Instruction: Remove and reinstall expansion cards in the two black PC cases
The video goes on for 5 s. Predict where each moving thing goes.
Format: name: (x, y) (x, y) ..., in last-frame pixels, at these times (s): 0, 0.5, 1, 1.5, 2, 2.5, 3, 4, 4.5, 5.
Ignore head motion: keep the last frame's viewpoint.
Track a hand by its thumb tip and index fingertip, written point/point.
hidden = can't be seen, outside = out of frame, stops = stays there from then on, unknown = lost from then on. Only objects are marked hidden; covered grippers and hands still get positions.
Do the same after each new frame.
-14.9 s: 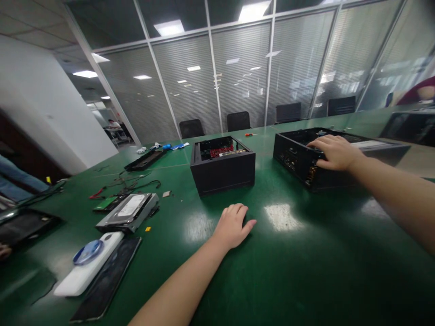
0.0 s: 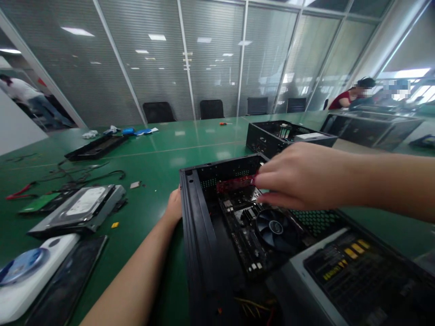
black PC case with teal fan: (289, 139) (289, 139) (289, 139) (289, 139) (289, 139) (287, 145) (296, 156) (315, 208) (296, 232) (268, 240)
black PC case with red card: (279, 249) (258, 231) (237, 213) (199, 152) (200, 145) stops

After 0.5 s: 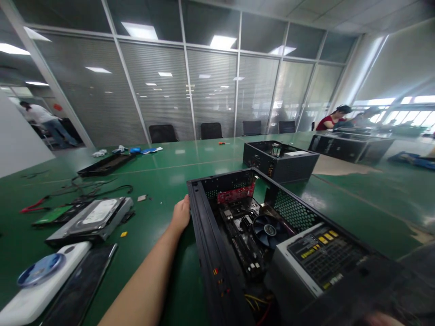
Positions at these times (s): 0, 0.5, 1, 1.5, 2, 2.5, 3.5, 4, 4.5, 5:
black PC case with teal fan: (280, 160) (280, 160) (280, 160) (280, 160) (277, 160) (285, 169) (295, 207) (280, 225) (261, 236) (257, 232)
black PC case with red card: (253, 226) (236, 211) (203, 166) (204, 160) stops
blue expansion card: hidden hidden hidden hidden hidden hidden (262, 177) (262, 177) (262, 177) (223, 193)

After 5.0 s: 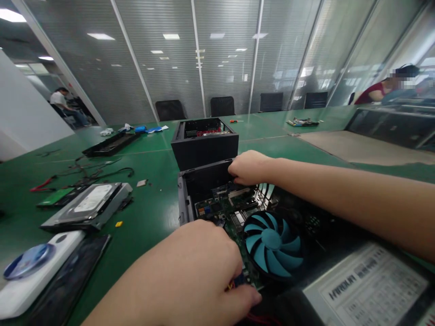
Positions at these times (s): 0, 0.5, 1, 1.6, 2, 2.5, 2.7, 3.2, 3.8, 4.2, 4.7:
blue expansion card: (229, 187) (228, 188) (226, 188) (222, 191) (219, 191) (232, 193) (234, 198) (234, 196) (230, 192) (225, 189) (225, 188)

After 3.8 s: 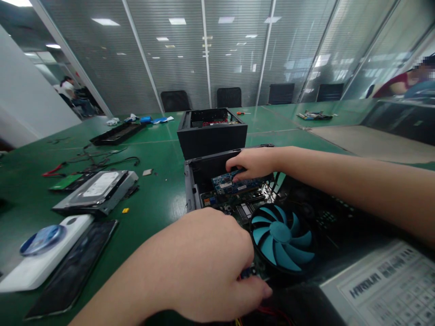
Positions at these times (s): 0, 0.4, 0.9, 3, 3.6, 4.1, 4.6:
black PC case with teal fan: (282, 246) (282, 246) (282, 246) (285, 240) (309, 228) (356, 201) (335, 173)
blue expansion card: (237, 183) (231, 180) (231, 178) (250, 179) (250, 179) hidden hidden
left hand: (262, 289)/(236, 290) (265, 288)/(237, 295) (264, 287)/(239, 290) (266, 279)/(247, 269) (290, 232)/(267, 245) (342, 176)/(312, 186) (289, 131)/(282, 119)

